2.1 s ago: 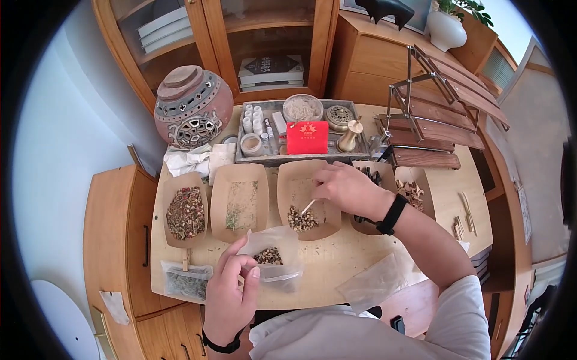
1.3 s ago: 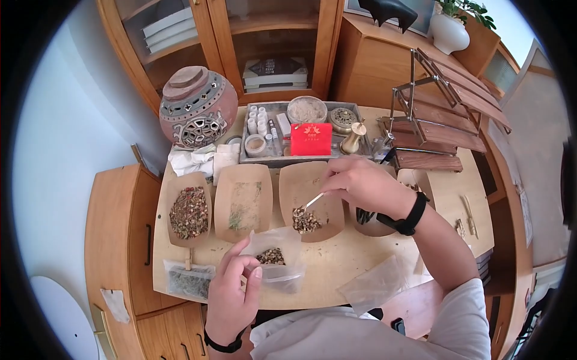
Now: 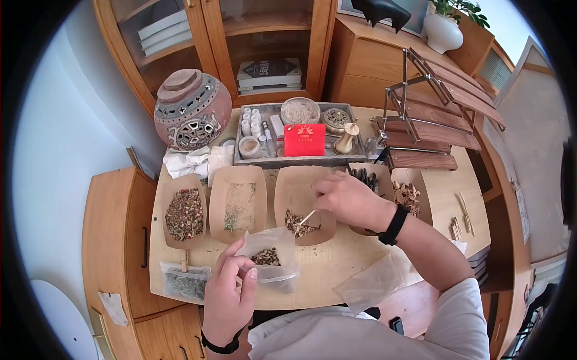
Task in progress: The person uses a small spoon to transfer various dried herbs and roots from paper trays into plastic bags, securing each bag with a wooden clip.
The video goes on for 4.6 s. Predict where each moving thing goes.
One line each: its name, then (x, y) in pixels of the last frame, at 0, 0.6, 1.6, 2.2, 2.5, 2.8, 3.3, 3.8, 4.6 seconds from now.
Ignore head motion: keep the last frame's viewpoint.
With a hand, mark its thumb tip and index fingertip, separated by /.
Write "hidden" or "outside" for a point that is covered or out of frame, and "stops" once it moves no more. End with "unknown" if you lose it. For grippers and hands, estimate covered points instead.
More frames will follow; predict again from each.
small white spoon: (306, 219) (305, 203) (312, 222) (306, 219) (308, 207) (283, 233) (298, 201) (301, 218) (288, 236)
right hand: (326, 208)/(322, 209) (326, 201)/(322, 198) (336, 211)/(336, 212) (324, 215)/(323, 215) (328, 205)/(325, 202) (320, 228)/(314, 218) (322, 190)/(322, 193) (317, 204)/(317, 207) (320, 222)/(320, 220)

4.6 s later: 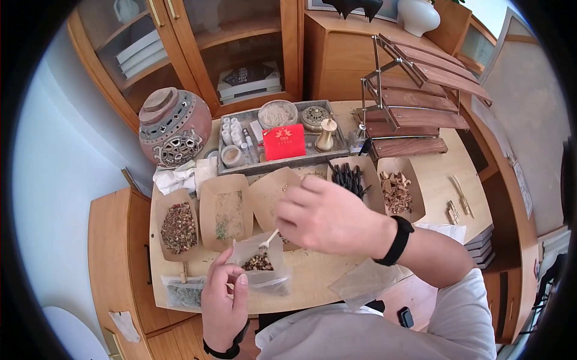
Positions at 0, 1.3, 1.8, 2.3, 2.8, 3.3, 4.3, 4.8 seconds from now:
small white spoon: (270, 239) (291, 223) (266, 247) (309, 214) (296, 232) (292, 229) (293, 201) (289, 226)
right hand: (299, 223)/(300, 221) (305, 216)/(305, 216) (302, 231)/(296, 227) (329, 207)/(332, 207) (321, 221)/(321, 222) (312, 223)/(311, 223) (316, 194)/(318, 195) (308, 211)/(306, 216)

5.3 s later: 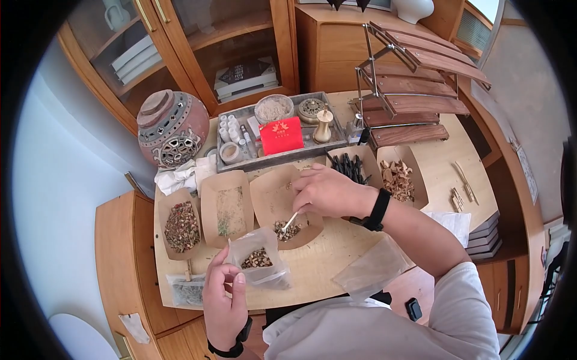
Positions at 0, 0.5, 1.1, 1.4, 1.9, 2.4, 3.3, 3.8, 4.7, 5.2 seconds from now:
small white spoon: (290, 220) (267, 230) (302, 217) (294, 224) (292, 226) (267, 226) (289, 222) (290, 226) (301, 211) (292, 229)
right hand: (305, 213)/(304, 215) (297, 216)/(290, 213) (322, 202)/(324, 203) (315, 212)/(315, 212) (309, 219)/(310, 218) (299, 219)/(297, 215) (305, 207)/(305, 210) (304, 217)/(304, 218) (323, 203)/(326, 203) (313, 219)/(315, 221)

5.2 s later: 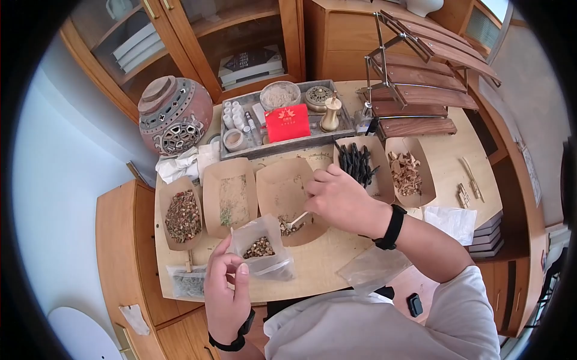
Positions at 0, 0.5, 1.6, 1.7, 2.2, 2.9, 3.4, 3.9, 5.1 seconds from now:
small white spoon: (298, 220) (294, 218) (294, 201) (292, 207) (294, 219) (296, 220) (294, 222) (281, 204) (315, 197)
brown paper tray of small chopped roots: (290, 201) (290, 201) (290, 201) (290, 201) (291, 204) (289, 204) (290, 207) (292, 187) (292, 187)
right hand: (320, 209)/(321, 211) (314, 213)/(313, 212) (321, 191)/(319, 190) (318, 194)/(316, 195) (311, 210)/(314, 209) (313, 208)/(313, 211) (310, 216)/(309, 216) (313, 197)/(307, 192) (337, 185)/(336, 187)

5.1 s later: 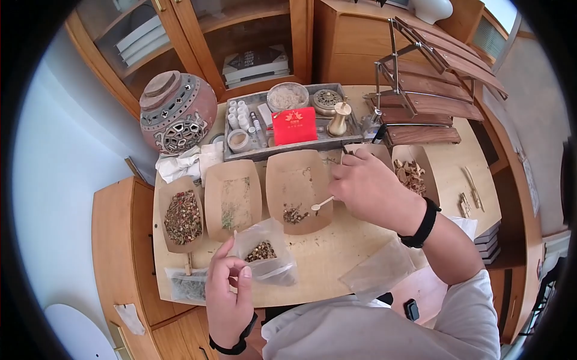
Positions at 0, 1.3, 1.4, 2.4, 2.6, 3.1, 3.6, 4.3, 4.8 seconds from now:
small white spoon: (322, 203) (301, 209) (301, 209) (307, 181) (303, 197) (296, 209) (290, 201) (298, 202) (303, 211)
right hand: (346, 193)/(344, 194) (318, 202)/(319, 202) (317, 203)/(318, 203) (331, 168)/(328, 171) (322, 182)/(321, 185) (313, 201)/(314, 200) (318, 194)/(316, 191) (325, 188)/(323, 191) (326, 199)/(327, 201)

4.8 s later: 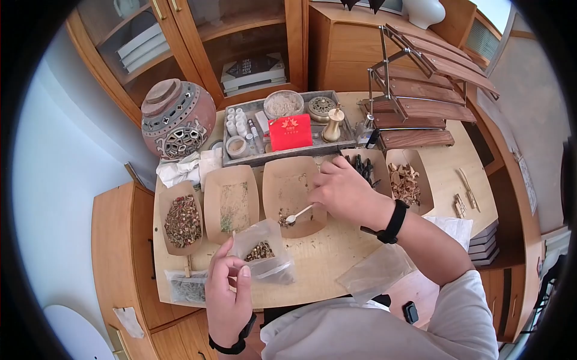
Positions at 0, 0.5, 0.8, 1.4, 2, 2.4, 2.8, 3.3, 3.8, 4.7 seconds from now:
small white spoon: (299, 213) (295, 217) (294, 219) (274, 224) (293, 216) (292, 218) (272, 235) (300, 218) (297, 218) (290, 209)
right hand: (321, 202)/(322, 204) (313, 214)/(314, 212) (314, 213)/(313, 212) (312, 216)/(308, 214) (316, 202)/(314, 205) (312, 210)/(311, 211) (306, 223)/(304, 220) (321, 207)/(321, 208) (318, 211)/(317, 211) (319, 210)/(316, 206)

